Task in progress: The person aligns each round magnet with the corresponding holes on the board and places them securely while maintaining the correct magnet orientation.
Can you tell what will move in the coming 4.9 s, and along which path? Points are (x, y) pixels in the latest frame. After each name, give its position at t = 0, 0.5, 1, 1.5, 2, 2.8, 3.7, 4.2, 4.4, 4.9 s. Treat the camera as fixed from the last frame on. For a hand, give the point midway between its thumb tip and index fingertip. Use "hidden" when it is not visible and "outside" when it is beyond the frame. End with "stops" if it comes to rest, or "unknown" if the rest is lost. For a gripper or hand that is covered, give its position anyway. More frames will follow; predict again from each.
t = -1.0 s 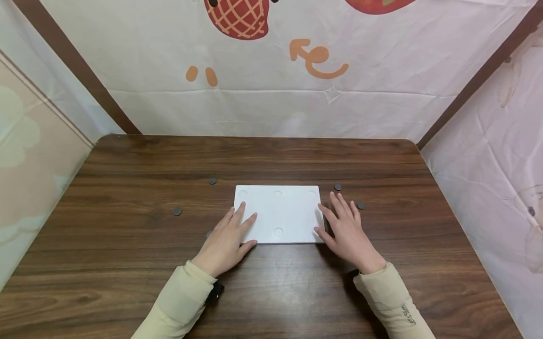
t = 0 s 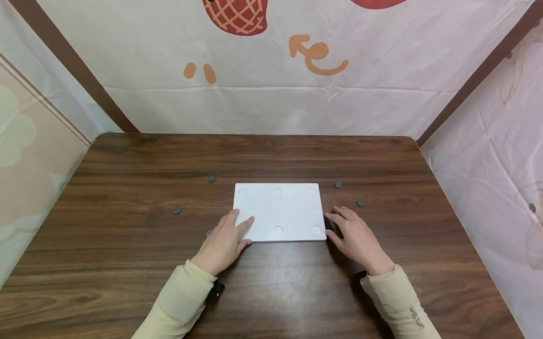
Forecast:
round dark gray magnet: hidden hidden (342, 230) (341, 231) (336, 228) (324, 226) (318, 228) stops
right hand: (316, 224) (326, 229) (327, 230) (326, 232) (322, 230) (311, 228) (304, 231) stops

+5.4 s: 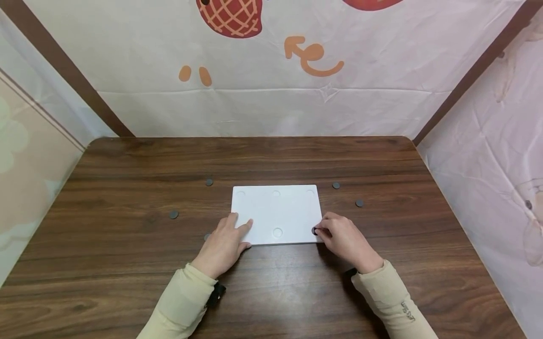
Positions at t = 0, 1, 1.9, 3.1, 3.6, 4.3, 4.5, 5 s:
right hand: (306, 232) (319, 218) (337, 211) (345, 208) (347, 206) (343, 209) (340, 207) (337, 204)

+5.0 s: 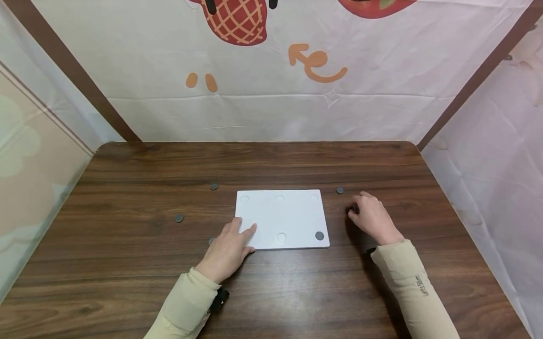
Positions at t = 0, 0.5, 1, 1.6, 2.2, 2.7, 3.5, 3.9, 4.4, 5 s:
round dark gray magnet: (352, 207) (345, 205) (337, 202) (328, 199) (319, 198) (315, 197) stops
right hand: (340, 209) (332, 207) (324, 204) (314, 201) (306, 200) (302, 198) stops

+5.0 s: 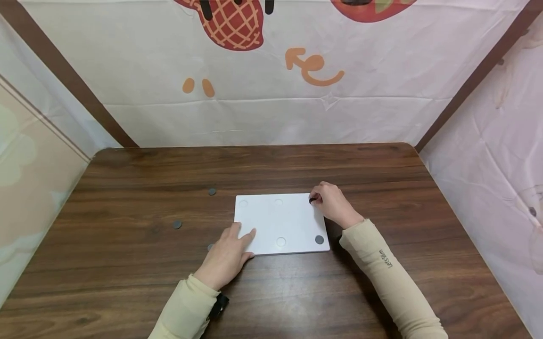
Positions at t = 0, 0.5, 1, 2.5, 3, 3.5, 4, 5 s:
right hand: (301, 201) (304, 201) (310, 199) (325, 194) (325, 195) (325, 195) (323, 197) (318, 195)

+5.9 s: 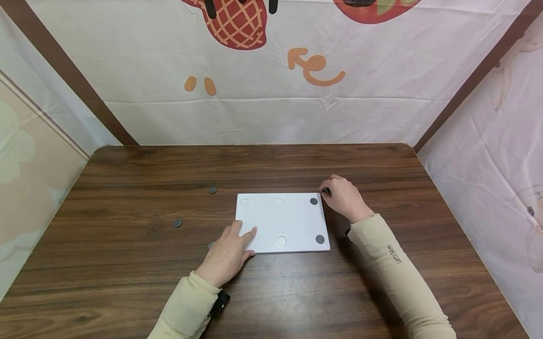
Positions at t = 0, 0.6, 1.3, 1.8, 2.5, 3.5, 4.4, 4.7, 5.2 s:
round dark gray magnet: (326, 190) (321, 190) (315, 191) (310, 191) (302, 193) (290, 196) (281, 200) stops
right hand: (311, 192) (306, 192) (300, 193) (295, 193) (288, 195) (276, 200) (268, 203) stops

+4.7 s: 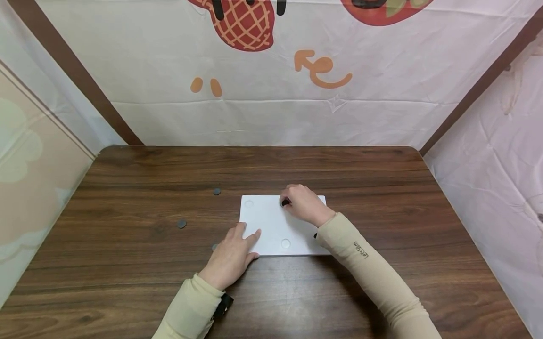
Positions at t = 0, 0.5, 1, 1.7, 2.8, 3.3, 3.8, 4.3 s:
left hand: (248, 243) (248, 243) (248, 243) (249, 242) (248, 243) (249, 243) (239, 244) (216, 245)
right hand: (273, 204) (272, 204) (275, 207) (290, 217) (301, 238) stops

